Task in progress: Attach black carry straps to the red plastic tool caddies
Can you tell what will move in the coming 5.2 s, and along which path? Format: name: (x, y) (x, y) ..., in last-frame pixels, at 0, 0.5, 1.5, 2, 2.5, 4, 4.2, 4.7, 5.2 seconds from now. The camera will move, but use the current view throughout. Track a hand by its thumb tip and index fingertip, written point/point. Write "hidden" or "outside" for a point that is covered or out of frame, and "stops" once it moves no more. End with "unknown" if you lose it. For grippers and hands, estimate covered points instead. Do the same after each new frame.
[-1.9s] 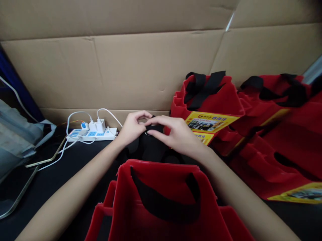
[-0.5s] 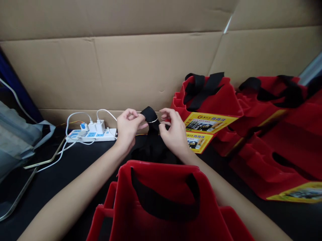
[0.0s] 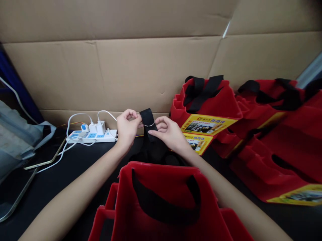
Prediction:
red plastic tool caddy: (165, 206) (165, 206) (165, 206) (165, 206) (165, 206) (165, 206) (165, 206) (165, 206) (172, 208)
black carry strap with metal rings: (151, 134) (154, 138) (160, 140) (163, 140) (160, 139) (158, 141) (159, 138) (156, 114) (168, 139)
left hand: (143, 116)/(136, 117) (145, 120)/(140, 119) (155, 118)/(154, 113) (154, 121)/(155, 118) (155, 125)/(152, 121) (156, 130)/(154, 125) (157, 127)/(152, 119) (134, 98)/(133, 86) (147, 187)/(155, 200)
right hand: (149, 132)/(154, 125) (151, 127)/(158, 126) (153, 126)/(155, 123) (156, 126)/(153, 121) (151, 129)/(150, 127) (155, 129)/(153, 124) (155, 130)/(152, 123) (156, 124)/(152, 126) (173, 123)/(161, 116)

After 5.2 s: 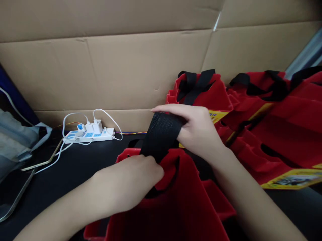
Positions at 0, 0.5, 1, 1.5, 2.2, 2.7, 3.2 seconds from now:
red plastic tool caddy: (164, 197) (158, 170) (154, 169) (154, 169) (154, 169) (149, 159) (146, 174)
black carry strap with metal rings: (161, 134) (174, 118) (168, 126) (158, 152) (155, 154) (158, 142) (158, 158)
left hand: (142, 180)/(150, 192) (143, 150)/(153, 153) (136, 162)/(144, 166) (140, 171)/(151, 176) (135, 118)/(147, 118) (131, 122)/(131, 126) (129, 135)/(128, 136)
right hand: (164, 118)/(152, 111) (170, 112)/(159, 100) (169, 110)/(159, 93) (157, 139)/(143, 140) (160, 158)/(154, 164) (165, 116)/(155, 106) (154, 130)/(157, 139)

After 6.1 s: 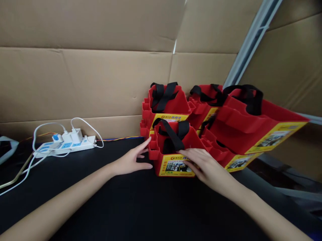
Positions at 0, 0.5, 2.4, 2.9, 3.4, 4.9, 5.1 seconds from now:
red plastic tool caddy: (176, 150) (179, 149) (179, 149) (179, 149) (179, 149) (139, 170) (138, 170)
black carry strap with metal rings: (173, 136) (172, 137) (172, 137) (172, 137) (172, 137) (150, 148) (149, 151)
left hand: (151, 167)/(151, 135) (138, 182)/(140, 160) (115, 181)/(116, 180) (114, 181)/(116, 181) (114, 180)/(123, 171) (132, 168)/(140, 166) (125, 170)/(141, 171)
right hand: (187, 162)/(179, 152) (168, 187)/(155, 179) unknown

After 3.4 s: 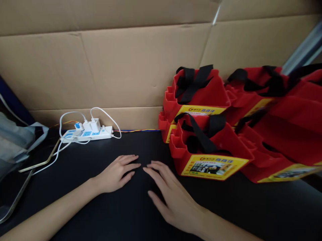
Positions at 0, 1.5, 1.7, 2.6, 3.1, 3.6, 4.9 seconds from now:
red plastic tool caddy: (210, 147) (164, 170) (164, 170) (166, 175) stops
black carry strap with metal rings: (201, 134) (171, 144) (170, 147) (148, 132) (154, 133) (162, 143) (164, 133)
left hand: (133, 174)/(142, 165) (156, 166)/(165, 165) (147, 167)/(163, 169) (140, 98)/(139, 103) (145, 113)/(141, 121) (152, 130)/(152, 133) (154, 127)/(154, 123)
right hand: (150, 190)/(144, 167) (183, 121)/(182, 123) (180, 128)/(184, 134) (169, 134)/(161, 122) (157, 136)/(151, 123) (160, 134)/(157, 134) (166, 129)/(161, 127)

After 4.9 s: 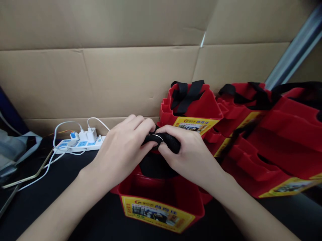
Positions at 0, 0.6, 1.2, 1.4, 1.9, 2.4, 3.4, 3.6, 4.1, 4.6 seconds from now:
red plastic tool caddy: (161, 192) (161, 192) (161, 192) (161, 192) (161, 192) (161, 192) (163, 189) (167, 188) (179, 208) (171, 204)
black carry strap with metal rings: (160, 144) (151, 142) (144, 136) (138, 141) (143, 167) (137, 139) (130, 179) (132, 181) (116, 160) (148, 177)
left hand: (149, 139)/(149, 135) (141, 150)/(135, 143) (126, 140)/(118, 135) (114, 129)/(116, 113) (146, 147)/(157, 133) (124, 129)/(124, 130) (132, 137)/(134, 140) (127, 155)/(135, 147) (99, 130)/(104, 130) (147, 159)/(140, 167)
right hand: (162, 141)/(156, 139) (168, 137)/(160, 133) (175, 134)/(166, 128) (174, 131)/(165, 126) (155, 142)/(151, 138) (182, 133)/(175, 131) (152, 157)/(146, 147) (157, 155)/(148, 159) (183, 174)/(176, 190) (164, 173)/(154, 181)

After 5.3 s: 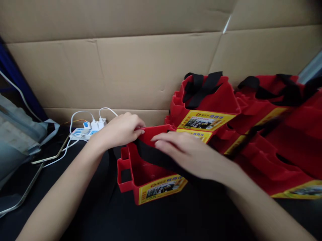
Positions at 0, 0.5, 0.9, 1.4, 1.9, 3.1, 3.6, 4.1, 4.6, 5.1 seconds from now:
red plastic tool caddy: (155, 167) (158, 163) (147, 160) (149, 169) (152, 173) (155, 175) (167, 169) (149, 147) (137, 132) (134, 128)
black carry strap with metal rings: (156, 156) (164, 161) (170, 164) (175, 167) (184, 150) (174, 165) (134, 169) (108, 172) (80, 163) (56, 168)
left hand: (142, 130)/(138, 136) (143, 128)/(138, 134) (139, 127)/(136, 133) (159, 134)/(162, 134) (151, 134)/(157, 128) (154, 137)/(163, 135) unknown

